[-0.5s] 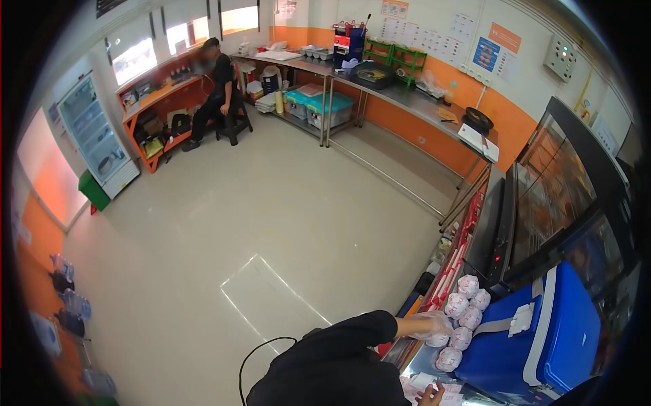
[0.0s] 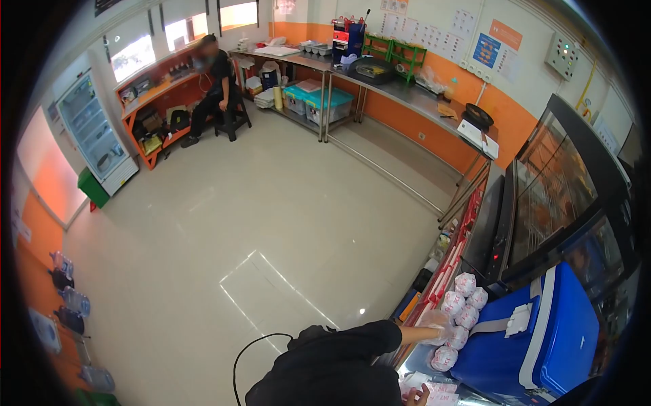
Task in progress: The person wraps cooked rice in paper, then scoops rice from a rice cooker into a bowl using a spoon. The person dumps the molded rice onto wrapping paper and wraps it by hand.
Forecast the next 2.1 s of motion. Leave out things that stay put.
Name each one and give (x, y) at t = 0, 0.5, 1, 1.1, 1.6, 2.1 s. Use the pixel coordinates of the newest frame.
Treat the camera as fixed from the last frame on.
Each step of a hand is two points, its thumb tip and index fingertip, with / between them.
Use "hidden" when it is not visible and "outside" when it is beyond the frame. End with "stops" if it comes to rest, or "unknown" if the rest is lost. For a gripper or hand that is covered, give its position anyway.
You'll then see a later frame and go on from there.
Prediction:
left hand: (449, 324)/(446, 315) (447, 326)/(445, 307) (447, 331)/(454, 304) (448, 327)/(453, 298) (431, 331)/(430, 310) (425, 346)/(427, 326)
right hand: (410, 390)/(421, 383) (411, 389)/(423, 382) (411, 389)/(422, 383) (416, 391)/(427, 385) (426, 394)/(429, 390) (431, 401)/(434, 397)

